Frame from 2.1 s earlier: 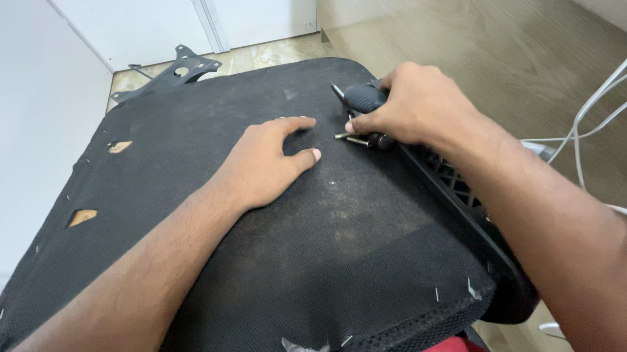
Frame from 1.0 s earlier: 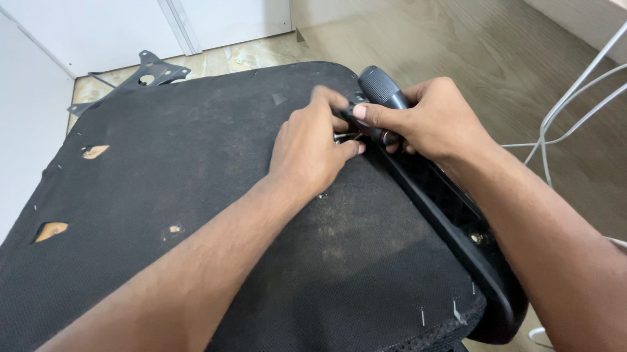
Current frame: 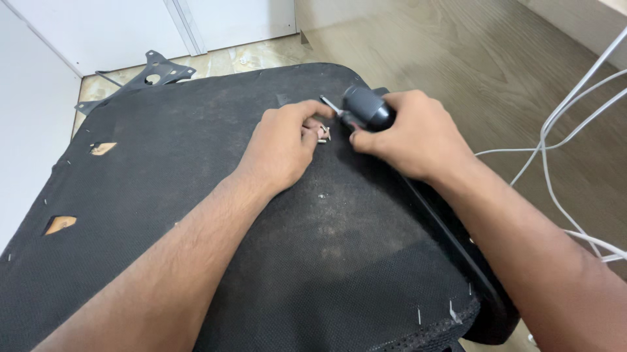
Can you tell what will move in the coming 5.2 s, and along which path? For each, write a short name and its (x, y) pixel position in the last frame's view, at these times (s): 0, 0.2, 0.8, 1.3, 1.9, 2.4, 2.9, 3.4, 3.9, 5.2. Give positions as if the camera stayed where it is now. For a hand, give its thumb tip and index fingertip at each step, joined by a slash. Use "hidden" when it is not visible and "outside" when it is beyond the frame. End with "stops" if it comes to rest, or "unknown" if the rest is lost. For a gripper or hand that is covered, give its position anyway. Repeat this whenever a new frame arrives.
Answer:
large black-handled flathead screwdriver: (377, 112) (370, 120) (359, 146) (349, 93) (355, 123) (389, 91) (526, 4) outside (318, 95) (300, 118)
small red and black screwdriver: (349, 120) (345, 125) (317, 145) (321, 137) (325, 127) (351, 76) outside outside outside hidden
handful of metal screws: (322, 134) (311, 137) (267, 141) (258, 142) (272, 143) (280, 123) (270, 106) (271, 106) (269, 109) (244, 103)
left hand: (314, 127)/(328, 113) (316, 139)/(327, 118) (280, 152)/(282, 142) (276, 151)/(278, 146) (292, 151)/(295, 145) (299, 133)/(303, 117) (292, 106)/(294, 94) (294, 108)/(297, 98) (279, 105)/(289, 99) (272, 129)/(276, 118)
right hand: (359, 141)/(378, 124) (357, 147)/(372, 122) (344, 172)/(362, 146) (335, 112)/(347, 69) (346, 155)/(351, 133) (361, 114)/(373, 93) outside outside (291, 112)/(292, 77) (280, 123)/(281, 104)

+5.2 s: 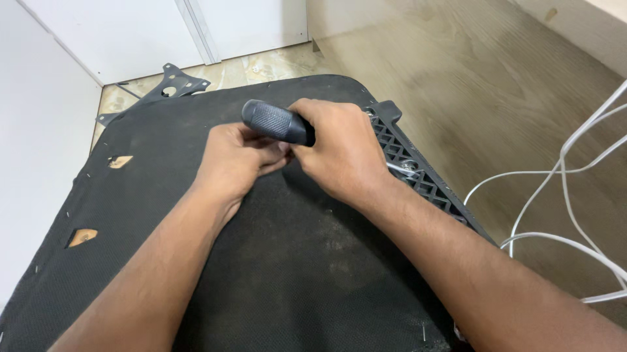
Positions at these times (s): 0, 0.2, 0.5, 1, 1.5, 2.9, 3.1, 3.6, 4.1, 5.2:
large black-handled flathead screwdriver: (312, 135) (330, 105) (394, 30) (323, 151) (313, 154) (257, 170) (240, 180) (140, 171) (136, 186) (141, 188)
handful of metal screws: (257, 119) (253, 118) (211, 123) (222, 135) (180, 144) (148, 151) (52, 199) (73, 199) hidden hidden
left hand: (284, 145)/(288, 133) (257, 124)/(262, 105) (214, 127)/(218, 111) (228, 141)/(228, 126) (183, 149)/(191, 136) (152, 160)/(161, 140) (61, 204)/(67, 185) (78, 208)/(75, 191) (78, 210)/(78, 199) (85, 210)/(99, 194)
right hand: (292, 140)/(293, 121) (312, 115)/(314, 87) (361, 45)/(363, 33) (319, 158)/(299, 146) (307, 160)/(290, 148) (257, 175)/(236, 164) (237, 187)/(212, 172) (121, 200)/(116, 172) (123, 206)/(112, 189) (114, 209)/(113, 193)

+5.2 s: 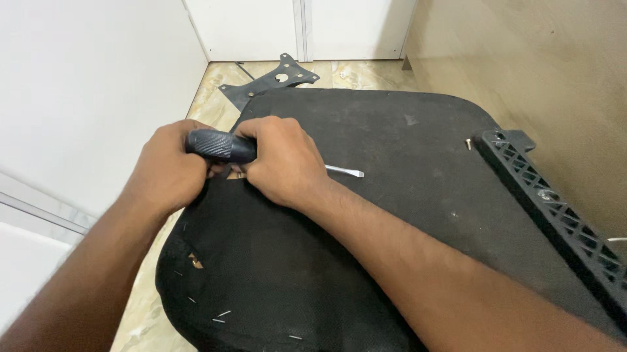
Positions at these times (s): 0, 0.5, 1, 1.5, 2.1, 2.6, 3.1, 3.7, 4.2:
large black-handled flathead screwdriver: (261, 153) (265, 148) (271, 58) (262, 60) (252, 49) (235, 52) (231, 49) (216, 53) (206, 51)
handful of metal screws: hidden hidden (206, 161) (204, 162) (212, 162) (212, 163) (213, 168) stops
silver bolt: (240, 174) (233, 164) (231, 160) (230, 160) (233, 161) (235, 161) (234, 165) hidden hidden
left hand: (204, 159)/(215, 148) (214, 158)/(217, 156) (240, 168)/(230, 166) (239, 167)/(232, 169) (241, 169)/(233, 168) (242, 169)/(232, 165) (244, 172)/(235, 173) (246, 163)/(238, 176) (242, 160)/(234, 175)
right hand: (236, 165)/(237, 150) (241, 150)/(240, 129) (255, 32)/(270, 54) (256, 42)/(279, 5) (241, 37)/outside (226, 35)/outside (226, 35)/outside outside outside

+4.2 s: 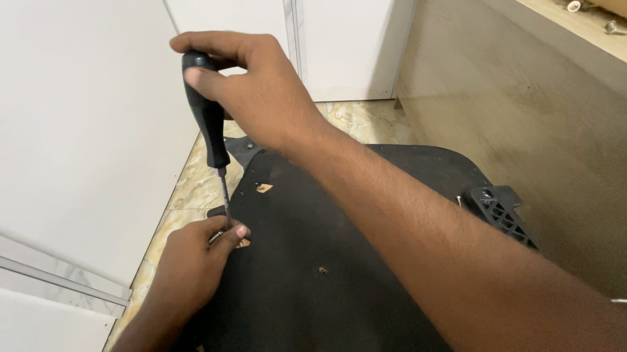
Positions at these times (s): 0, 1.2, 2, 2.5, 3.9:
handful of metal screws: (216, 236) (204, 238) (200, 233) stops
right hand: (190, 74)/(178, 44) (169, 89)/(182, 45) (171, 84)/(190, 54) (175, 99)/(179, 46) (191, 88)/(171, 35)

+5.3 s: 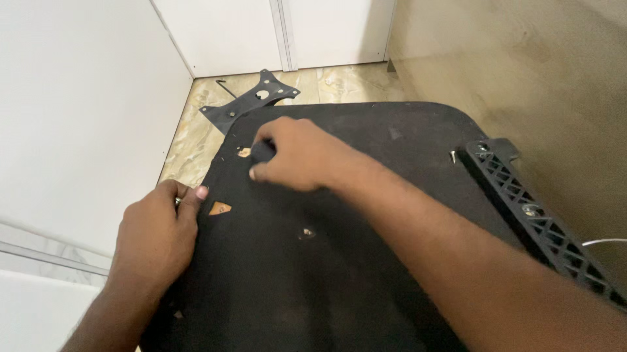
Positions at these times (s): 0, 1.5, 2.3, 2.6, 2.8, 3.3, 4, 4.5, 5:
large black-handled flathead screwdriver: (269, 152) (263, 196) (258, 180) (250, 177) (245, 178) (256, 182) (259, 183) (262, 176) (251, 174)
handful of metal screws: (178, 201) (169, 213) (172, 221) stops
left hand: (203, 191)/(190, 208) (189, 203)/(201, 204) (211, 217)/(204, 208) (206, 216)/(204, 206) (210, 217)/(208, 207) (214, 217)/(207, 212) (198, 220)/(201, 205) (220, 217)/(210, 214) (221, 217)/(210, 218)
right hand: (253, 165)/(258, 144) (224, 208)/(217, 202) (211, 216)/(187, 165) (212, 215)/(182, 170) (208, 218)/(177, 171) (210, 218)/(205, 188) (211, 211)/(209, 188) (223, 205)/(218, 187) (208, 204)/(196, 188)

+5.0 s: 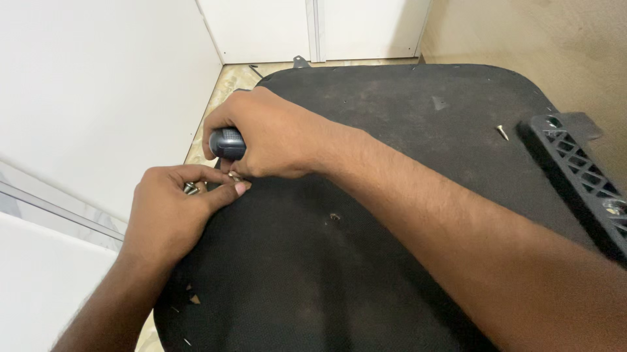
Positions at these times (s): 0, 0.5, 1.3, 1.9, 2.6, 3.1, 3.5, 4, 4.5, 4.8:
large black-handled flathead screwdriver: (279, 145) (279, 145) (282, 147) (286, 147) (286, 149) (287, 151) (291, 150) (290, 152) (289, 153) (296, 151)
left hand: (243, 189)/(232, 190) (243, 190)/(232, 188) (243, 187)/(230, 190) (243, 188)/(231, 188) (243, 187)/(232, 188) (243, 188)/(231, 190) (241, 189)/(231, 188) (208, 191)/(224, 177) (205, 189)/(224, 173) (204, 191)/(223, 178)

